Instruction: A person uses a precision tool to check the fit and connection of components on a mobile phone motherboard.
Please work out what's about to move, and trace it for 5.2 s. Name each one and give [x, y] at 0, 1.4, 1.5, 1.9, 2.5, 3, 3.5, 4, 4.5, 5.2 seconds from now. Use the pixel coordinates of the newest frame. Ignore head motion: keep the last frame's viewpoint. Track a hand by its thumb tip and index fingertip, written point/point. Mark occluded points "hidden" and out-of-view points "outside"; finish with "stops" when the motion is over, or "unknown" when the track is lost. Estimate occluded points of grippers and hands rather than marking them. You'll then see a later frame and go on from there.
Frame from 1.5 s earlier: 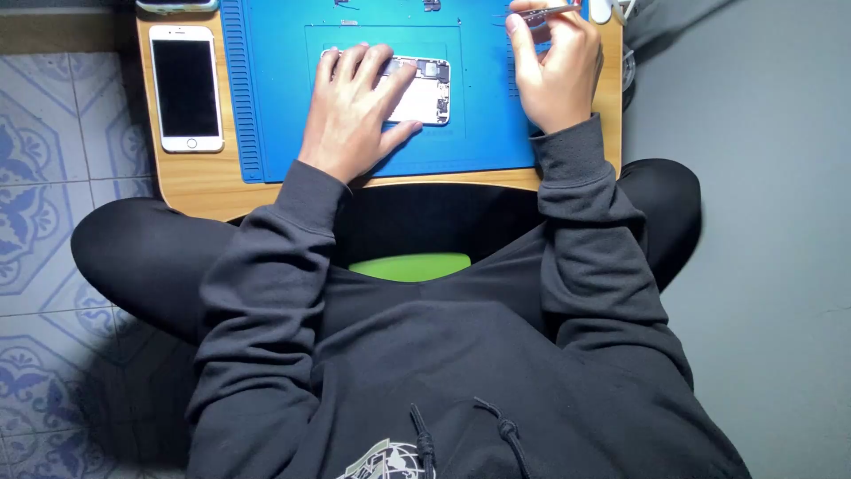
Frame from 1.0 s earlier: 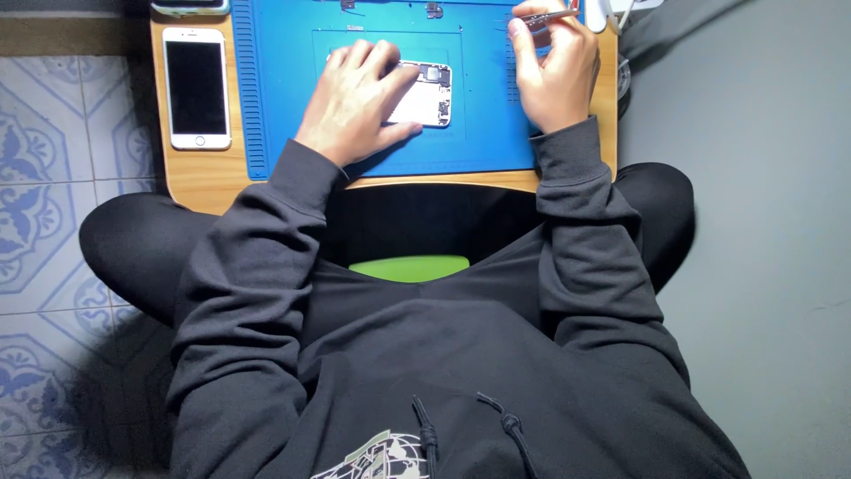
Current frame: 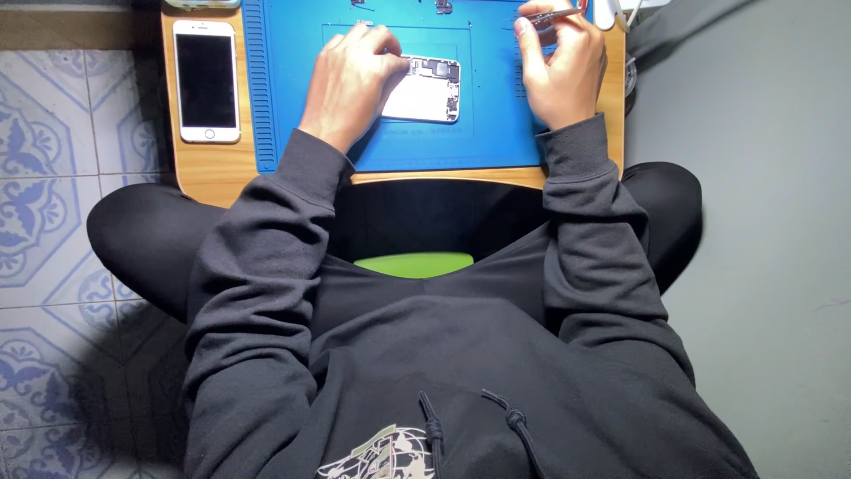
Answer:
curved metal tweezers: [551, 16] [560, 8] [561, 10] [511, 41] [494, 43] [498, 41] [489, 59] [493, 56] [494, 60] [526, 30]
left hand: [407, 68]/[401, 69] [402, 83]/[394, 78] [404, 87]/[395, 80] [420, 83]/[415, 65] [440, 82]/[439, 84] [435, 74]/[434, 78] [438, 73]/[440, 86] [439, 83]/[442, 87] [438, 90]/[443, 88] [419, 77]/[424, 80]
right hand: [524, 17]/[522, 16] [534, 12]/[528, 19] [532, 14]/[527, 19] [483, 45]/[476, 52] [464, 54]/[466, 61] [470, 50]/[473, 51] [455, 70]/[455, 64] [465, 64]/[461, 63] [465, 70]/[461, 70] [499, 35]/[497, 31]

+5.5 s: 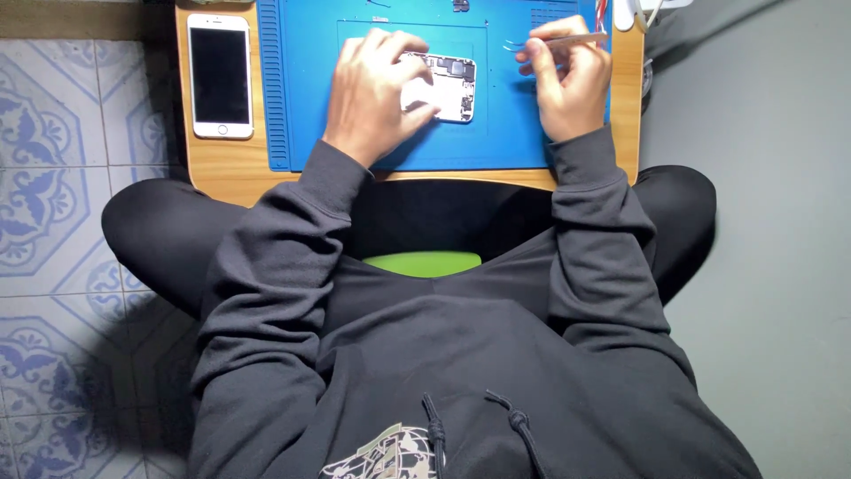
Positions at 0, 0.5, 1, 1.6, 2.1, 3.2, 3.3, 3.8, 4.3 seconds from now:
curved metal tweezers: [558, 43] [544, 81] [539, 92] [541, 91] [473, 80] [472, 81] [475, 80] [566, 48] [553, 58]
left hand: [433, 102]/[421, 84] [415, 69]/[415, 71] [414, 64]/[415, 64] [413, 70]/[415, 77] [422, 70]/[417, 75] [422, 68]/[416, 76] [421, 69]/[414, 77] [415, 70]/[410, 83] [421, 78]/[414, 83]
right hand: [533, 36]/[533, 39] [522, 76]/[520, 91] [516, 83]/[513, 96] [519, 81]/[515, 85] [450, 77]/[453, 73] [449, 77]/[450, 75] [452, 76]/[453, 72] [566, 37]/[558, 16] [549, 59]/[552, 33]

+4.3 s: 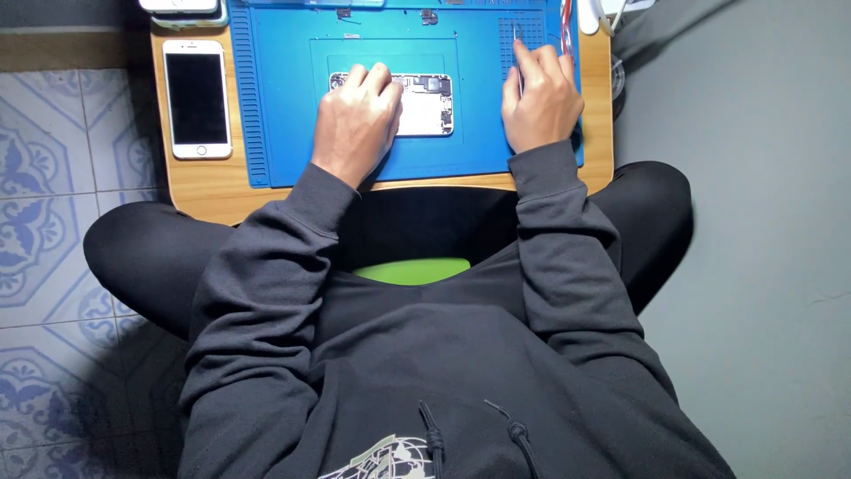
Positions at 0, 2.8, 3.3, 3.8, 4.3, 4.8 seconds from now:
blue precision screwdriver: hidden hidden hidden outside [437, 26] [433, 35]
left hand: [392, 92]/[386, 98] [410, 111]/[393, 97] [410, 109]/[401, 99] [415, 119]/[402, 93] stops

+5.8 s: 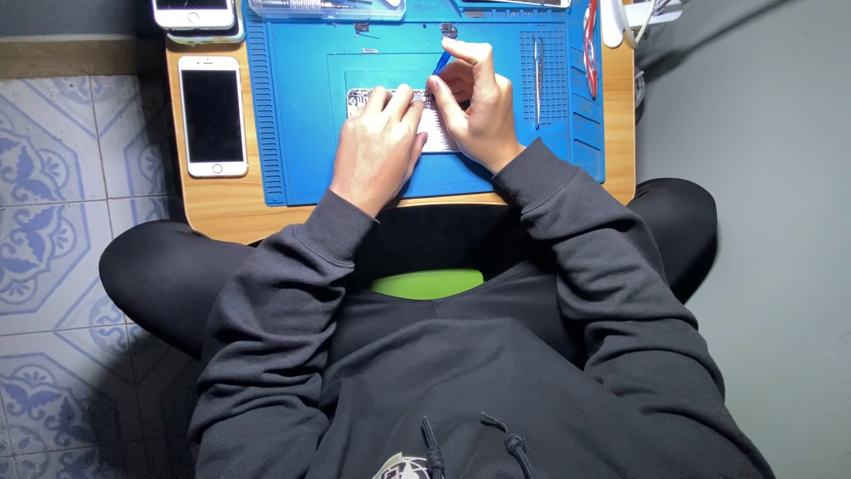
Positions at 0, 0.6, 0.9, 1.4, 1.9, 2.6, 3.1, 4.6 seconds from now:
left hand: [424, 131]/[415, 106] [424, 132]/[414, 106] [425, 125]/[412, 110] [425, 103]/[415, 107] [423, 101]/[415, 108] [419, 102]/[412, 109] stops

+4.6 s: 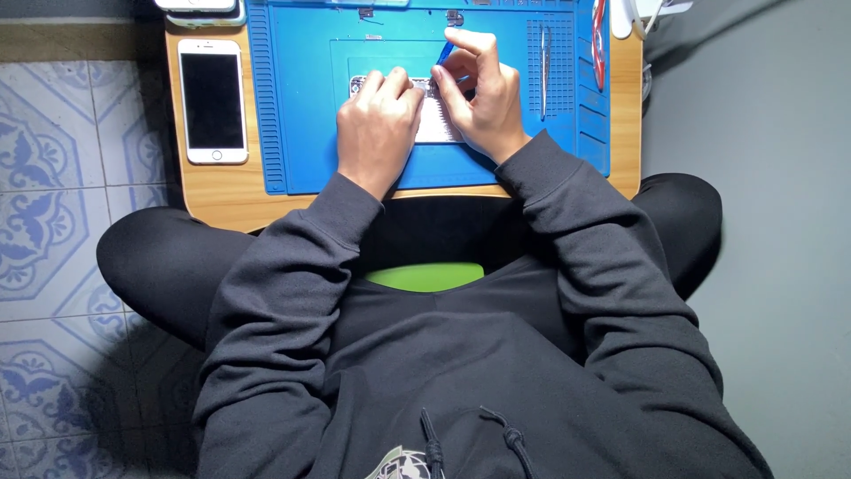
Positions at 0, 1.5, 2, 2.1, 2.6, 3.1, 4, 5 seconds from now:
left hand: [416, 88]/[410, 100] [424, 94]/[416, 99] [426, 99]/[415, 101] stops
right hand: [435, 68]/[450, 35] [428, 56]/[433, 43] [429, 51]/[428, 38] [427, 53]/[423, 41] [422, 55]/[431, 52] [431, 52]/[432, 40] [424, 56]/[426, 43] [430, 51]/[429, 36]

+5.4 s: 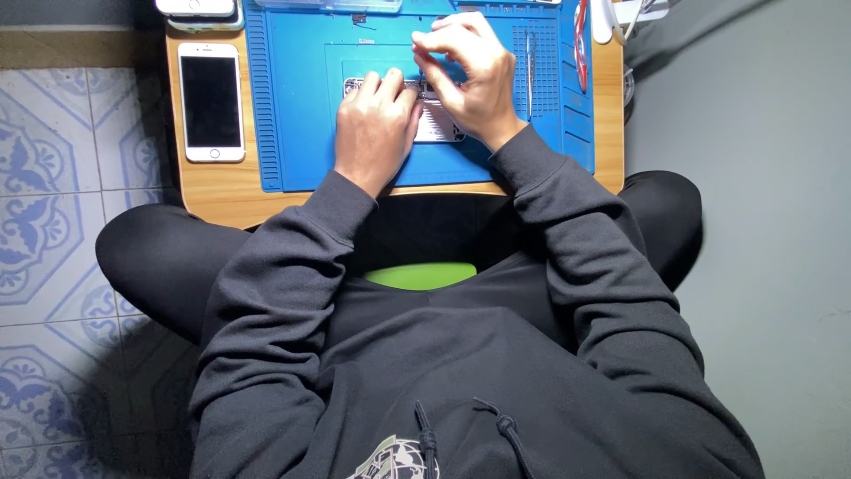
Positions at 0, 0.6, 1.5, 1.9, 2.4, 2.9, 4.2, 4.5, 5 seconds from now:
left hand: [418, 101]/[407, 99] [418, 100]/[406, 98] [417, 102]/[408, 95] [417, 100]/[407, 98] [418, 100]/[407, 98] [412, 91]/[407, 94] [410, 90]/[402, 84] stops

